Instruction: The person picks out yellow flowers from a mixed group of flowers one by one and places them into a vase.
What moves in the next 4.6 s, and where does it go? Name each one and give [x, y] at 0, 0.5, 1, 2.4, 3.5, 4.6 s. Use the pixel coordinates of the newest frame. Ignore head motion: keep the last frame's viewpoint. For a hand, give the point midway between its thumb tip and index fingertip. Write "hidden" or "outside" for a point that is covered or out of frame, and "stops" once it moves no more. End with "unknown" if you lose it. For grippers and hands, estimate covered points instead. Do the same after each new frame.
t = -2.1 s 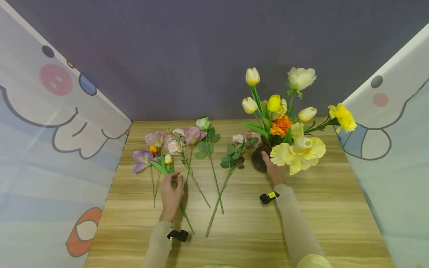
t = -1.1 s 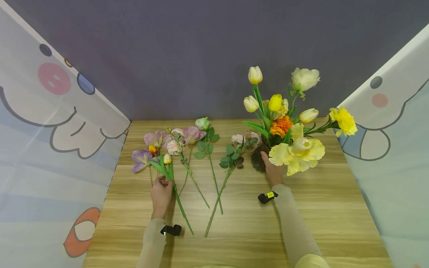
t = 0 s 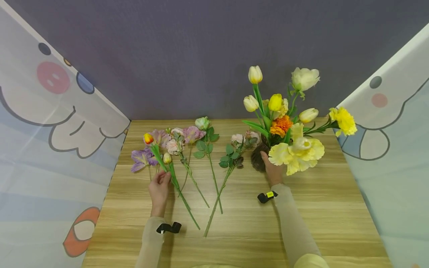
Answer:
orange-yellow tulip: [166, 170] [173, 154] [191, 133] [248, 117] [258, 125] [264, 131]
left hand: [165, 173] [175, 160] [199, 139] [258, 123] [262, 130] [231, 150]

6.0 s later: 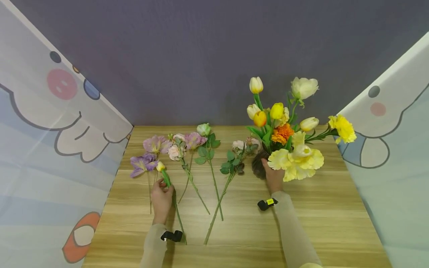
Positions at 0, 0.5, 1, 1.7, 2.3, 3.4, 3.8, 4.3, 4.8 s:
pale yellow tulip: [172, 195] [176, 194] [180, 185] [184, 161] [196, 140] [239, 132] [249, 131] [261, 135] [269, 147]
left hand: [163, 186] [166, 186] [166, 176] [173, 157] [187, 137] [234, 130] [245, 128] [264, 136] [268, 150]

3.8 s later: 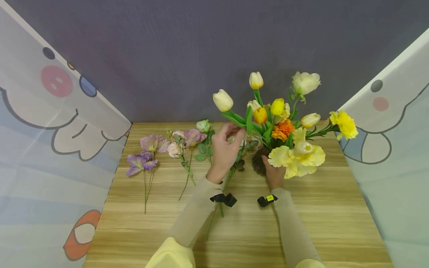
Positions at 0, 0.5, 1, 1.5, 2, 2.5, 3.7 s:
pale yellow tulip: [249, 129] [262, 133] [270, 145] [274, 143] stops
dark vase with yellow flowers: [261, 162] [261, 162] [261, 162] [261, 162] [262, 160] [269, 157] [284, 146]
left hand: [245, 126] [264, 133] [268, 148] [251, 158] [234, 171] [214, 184] [199, 183]
right hand: [272, 153] [272, 154] [272, 153] [271, 154] [274, 152] [279, 147] [297, 133]

